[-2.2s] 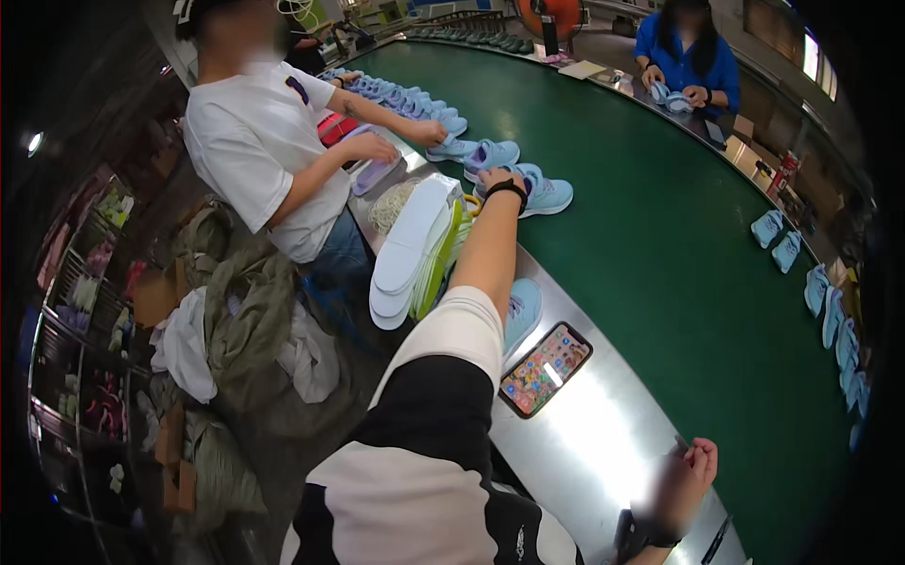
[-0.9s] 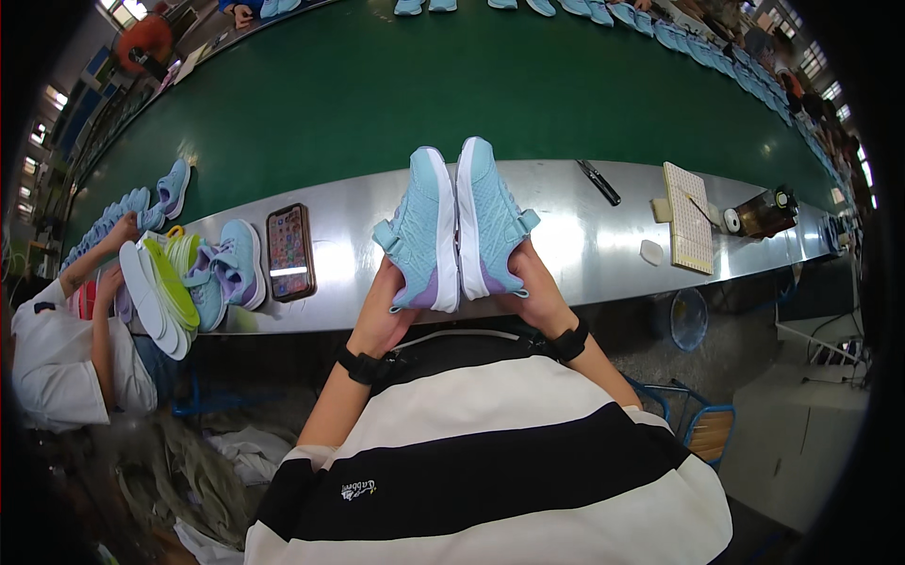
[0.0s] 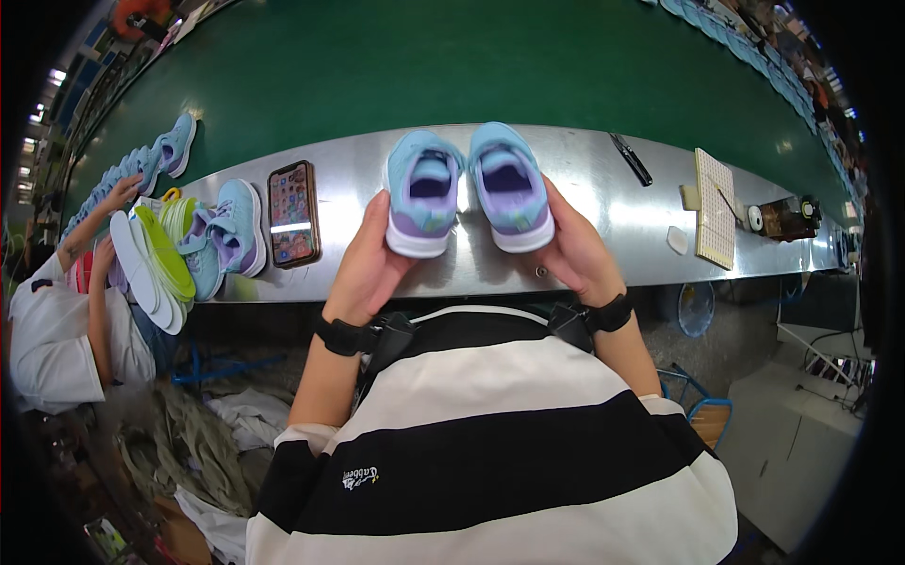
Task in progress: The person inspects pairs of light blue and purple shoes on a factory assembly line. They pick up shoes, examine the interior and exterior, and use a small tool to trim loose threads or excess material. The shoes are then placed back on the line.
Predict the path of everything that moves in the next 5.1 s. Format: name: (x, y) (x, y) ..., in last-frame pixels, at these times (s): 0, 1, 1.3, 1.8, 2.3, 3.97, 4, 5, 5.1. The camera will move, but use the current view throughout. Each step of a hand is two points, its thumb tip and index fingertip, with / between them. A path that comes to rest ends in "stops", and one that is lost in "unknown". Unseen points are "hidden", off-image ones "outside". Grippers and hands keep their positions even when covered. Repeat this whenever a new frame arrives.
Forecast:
light blue and purple sneaker: (423, 192) (435, 197) (461, 204) (467, 193) outside hidden hidden hidden hidden
light blue and purple sneaker: (509, 186) (513, 193) (515, 198) (518, 207) outside hidden hidden hidden hidden
left hand: (378, 194)/(409, 186) (392, 217)/(387, 182) (431, 241)/(442, 214) (401, 236)/(409, 223) (390, 238)/(400, 230) (400, 246)/(417, 168) (401, 246)/(414, 175) (410, 234)/(408, 191) (409, 237)/(407, 192)
right hand: (546, 181)/(510, 172) (532, 208)/(518, 181) (514, 228)/(487, 206) (514, 227)/(504, 220) outside (452, 261)/(415, 204) (449, 261)/(414, 206) (449, 253)/(416, 202) (454, 252)/(417, 204)

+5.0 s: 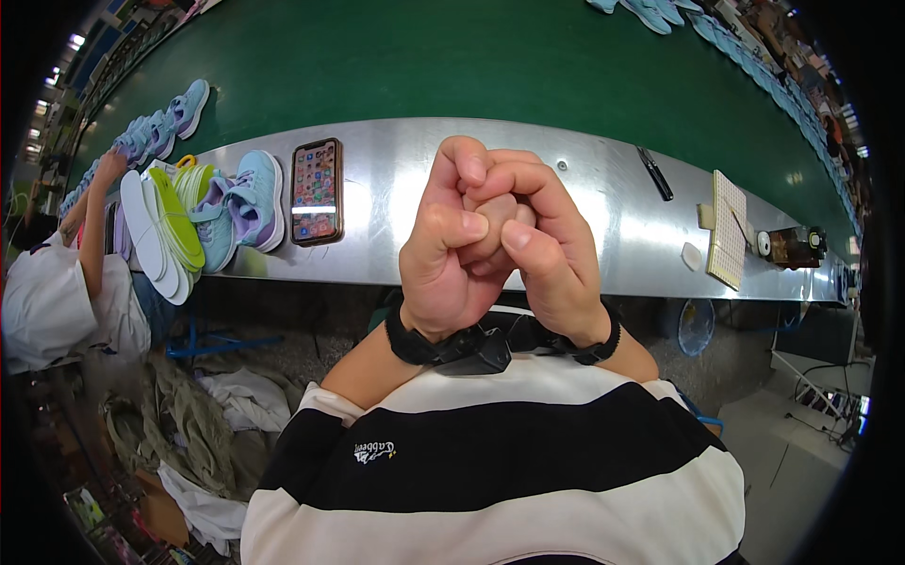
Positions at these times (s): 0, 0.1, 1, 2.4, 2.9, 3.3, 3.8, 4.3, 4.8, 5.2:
left hand: (471, 216)/(472, 173) (470, 219)/(472, 174) (474, 230)/(469, 189) (455, 211)/(450, 156) (471, 219)/(459, 163) (470, 209)/(471, 162) (477, 208)/(473, 165) (489, 193)/(498, 157) (470, 196)/(505, 141) (470, 209)/(480, 170)
right hand: (508, 240)/(473, 186) (513, 240)/(474, 189) (496, 252)/(476, 202) (509, 226)/(516, 211) (512, 238)/(521, 224) (506, 234)/(515, 222) (510, 224)/(516, 218) (509, 216)/(521, 174) (508, 204)/(492, 186) (507, 207)/(489, 192)

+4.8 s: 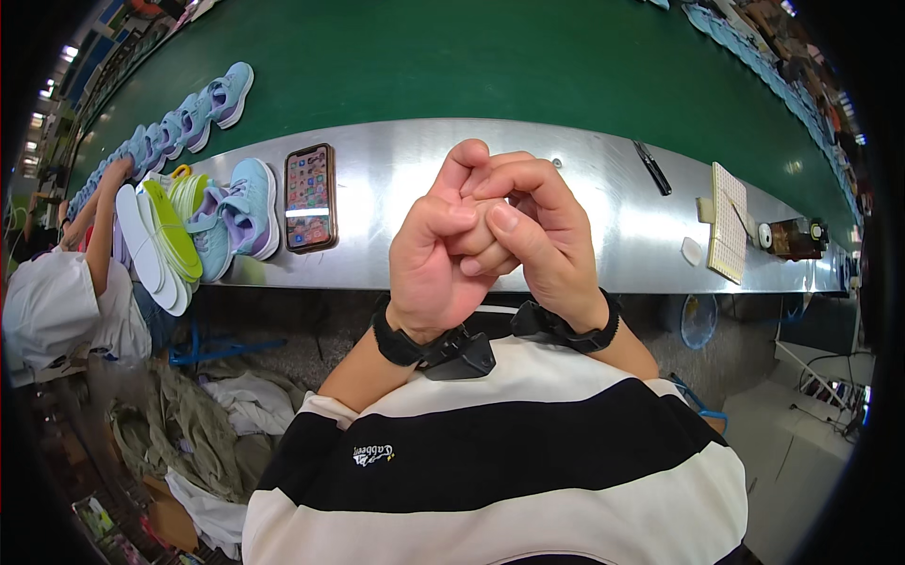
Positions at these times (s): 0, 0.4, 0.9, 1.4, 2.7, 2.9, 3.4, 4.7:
light blue and purple sneaker: hidden hidden hidden (159, 144) (159, 144) (164, 137) (185, 126) (497, 179)
light blue and purple sneaker: hidden hidden hidden (171, 125) (210, 103) (209, 113) (217, 109) (548, 185)
left hand: (456, 202)/(491, 143) (457, 216)/(466, 175) (463, 203)/(476, 176) (473, 146)/(477, 135) (228, 97)/(217, 89) (205, 134)/(188, 127) (210, 127)/(190, 125) (473, 229)/(457, 197)
right hand: (496, 209)/(479, 190) (494, 213)/(476, 197) (506, 203)/(483, 185) (515, 159)/(508, 146) (504, 116)/(497, 116) (506, 117)/(499, 116) (508, 117)/(502, 115) (551, 214)/(566, 182)

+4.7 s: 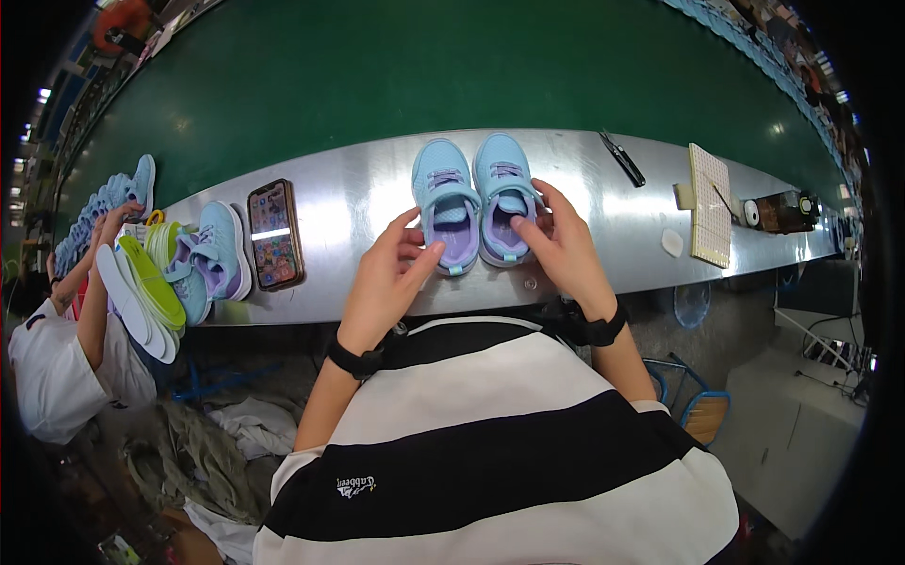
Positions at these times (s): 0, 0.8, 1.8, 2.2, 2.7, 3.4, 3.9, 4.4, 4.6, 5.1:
light blue and purple sneaker: (445, 203) (390, 205) (395, 204) (389, 234) (390, 237) (491, 319) (441, 341) (468, 356) (458, 353) (459, 366)
light blue and purple sneaker: (505, 198) (487, 188) (475, 179) (495, 193) (500, 194) (397, 206) stops
small white cleaning eraser: (673, 243) (673, 243) (673, 243) (673, 243) (673, 243) (673, 243) (624, 226) (560, 286) (511, 328) (489, 335)
left hand: (435, 249)/(417, 217) (394, 252)/(364, 205) (348, 203)/(384, 182) (334, 211)/(409, 194) (336, 209)/(415, 194) (353, 226)/(420, 187) (397, 256)/(435, 222) (465, 247)/(509, 229) (463, 254)/(505, 234) (475, 267)/(514, 244)
right hand: (515, 224)/(530, 186) (512, 242)/(519, 171) (527, 173)/(486, 157) (540, 191)/(488, 176) (540, 191)/(492, 183) (536, 253)/(527, 237) (619, 224)/(617, 227) (474, 323)/(491, 293) (496, 322)/(500, 297) (526, 332)/(504, 324)

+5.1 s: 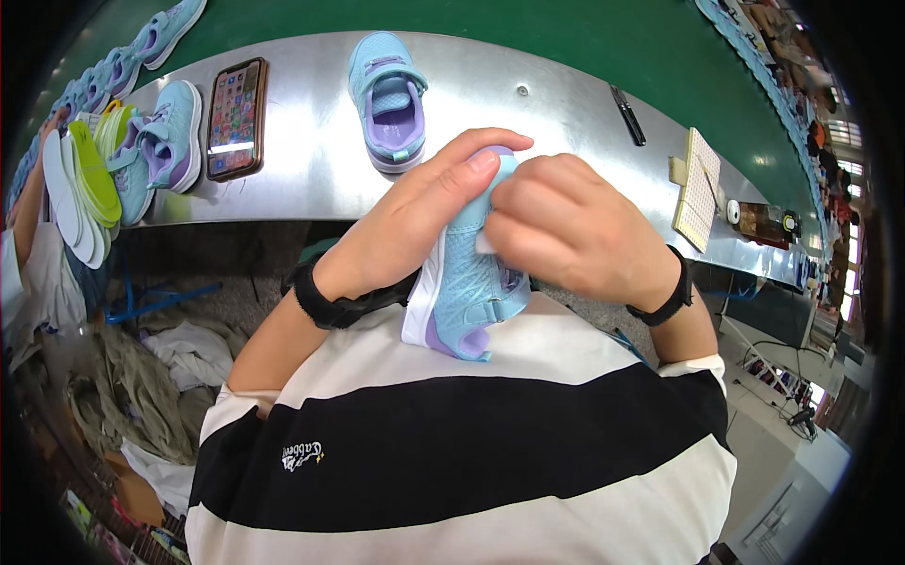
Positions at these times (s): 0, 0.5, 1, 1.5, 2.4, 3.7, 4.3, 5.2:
light blue and purple sneaker: (467, 261) (470, 261) (467, 258) (466, 264) (474, 271) (468, 267) (506, 82) (416, 88)
light blue and purple sneaker: (387, 102) (387, 102) (387, 102) (387, 102) (387, 102) (387, 102) (387, 102) (353, 92)
small white cleaning eraser: (486, 243) (501, 270) (503, 258) (522, 199) (509, 253) (528, 220) (491, 117) (568, 139)
left hand: (489, 153)/(527, 148) (487, 157)/(522, 157) (486, 161)/(515, 157) (491, 165)/(516, 167) (496, 182)/(510, 178) (481, 173)/(499, 176) (456, 20)/outside (329, 113)/(321, 87)
right hand: (522, 252)/(506, 232) (531, 266)/(524, 252) (535, 247)/(515, 225) (540, 226)/(539, 208) (537, 261)/(531, 247) (532, 234)/(533, 223) (492, 125)/(496, 100) (555, 132)/(566, 111)

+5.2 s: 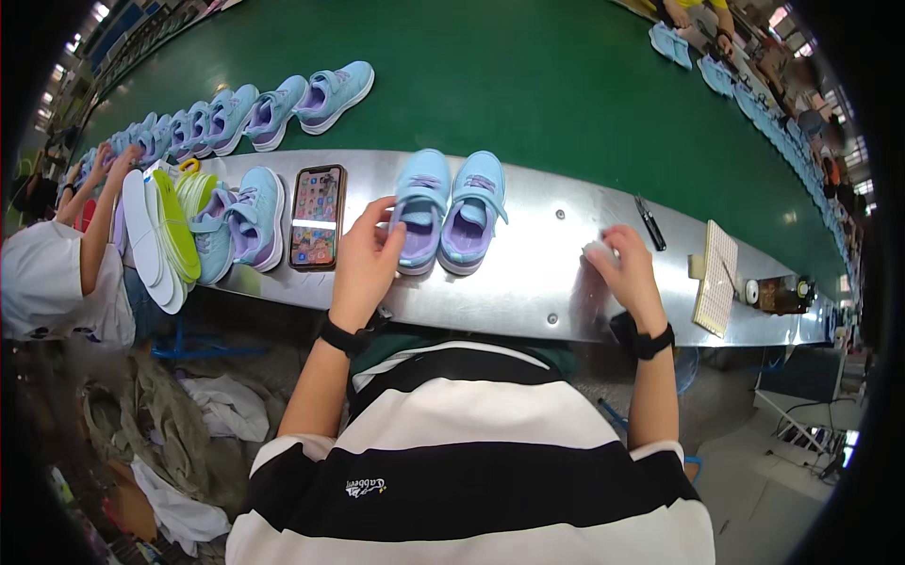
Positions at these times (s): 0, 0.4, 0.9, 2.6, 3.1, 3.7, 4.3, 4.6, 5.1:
light blue and purple sneaker: (472, 212) (549, 206) (548, 218) (690, 64) hidden hidden hidden hidden hidden
light blue and purple sneaker: (420, 210) (502, 194) (545, 146) (633, 25) hidden hidden hidden hidden hidden
light blue and purple sneaker: (277, 113) (277, 113) (304, 98) (416, 101) (534, 258) (486, 238) (493, 237) (482, 257) (502, 215)
light blue and purple sneaker: (337, 96) (337, 96) (337, 96) (448, 106) (548, 244) (545, 247) (552, 242) (541, 261) (545, 217)
small white cleaning eraser: (597, 254) (604, 256) (614, 258) (605, 258) (666, 254) stops
left hand: (400, 228)/(393, 202) (416, 178)/(417, 151) (310, 137)/(310, 97) (406, 152)/(397, 130) (499, 296)/(490, 270) (442, 263)/(446, 239) (459, 284)/(454, 226) (447, 259)/(436, 224) (433, 213)/(465, 208)
right hand: (587, 248)/(596, 228) (531, 218)/(520, 215) (552, 208)/(542, 193) (591, 265)/(622, 219) (586, 282)/(602, 244) (557, 275)/(549, 252) (555, 289)/(570, 233) (563, 266)/(572, 233) (581, 221)/(540, 208)

